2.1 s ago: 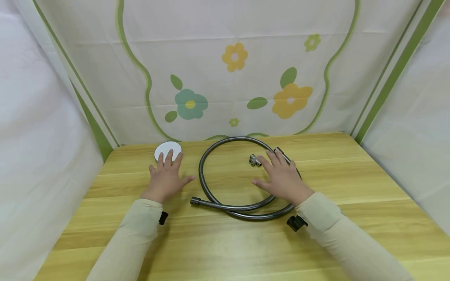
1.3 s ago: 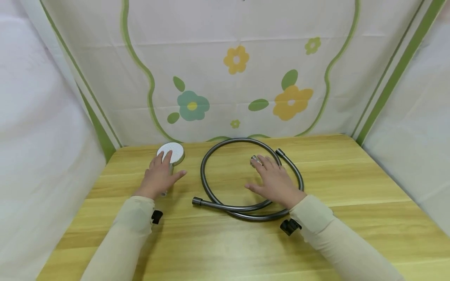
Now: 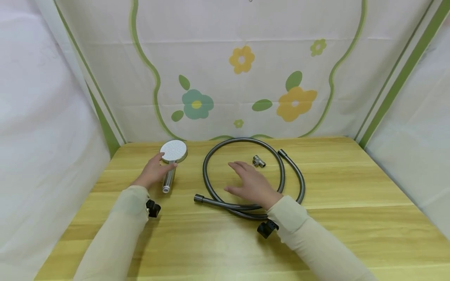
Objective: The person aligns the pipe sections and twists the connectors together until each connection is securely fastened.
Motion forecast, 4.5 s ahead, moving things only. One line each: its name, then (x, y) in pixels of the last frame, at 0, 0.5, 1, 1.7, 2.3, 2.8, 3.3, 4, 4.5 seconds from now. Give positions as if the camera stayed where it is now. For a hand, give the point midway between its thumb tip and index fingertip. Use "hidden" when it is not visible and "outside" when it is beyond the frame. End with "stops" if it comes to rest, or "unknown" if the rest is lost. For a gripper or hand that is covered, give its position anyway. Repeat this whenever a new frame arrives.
left hand: (167, 159) (166, 160) (168, 162) (170, 163) (173, 167) stops
right hand: (226, 177) (215, 178) unknown

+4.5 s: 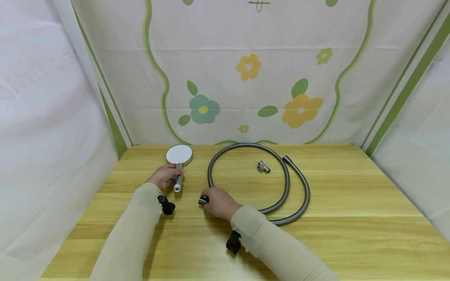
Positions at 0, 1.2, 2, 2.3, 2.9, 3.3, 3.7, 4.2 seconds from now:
chrome shower head with white face: (179, 163) (180, 159) (179, 152) (180, 152) (182, 147) (185, 144) (187, 145) (189, 143)
left hand: (180, 170) (182, 166) (180, 161) (181, 160) (184, 156) (189, 155) (192, 154) (195, 153)
right hand: (201, 205) (202, 197) (205, 193) (206, 192) (210, 189) (213, 189) (215, 189) (219, 187)

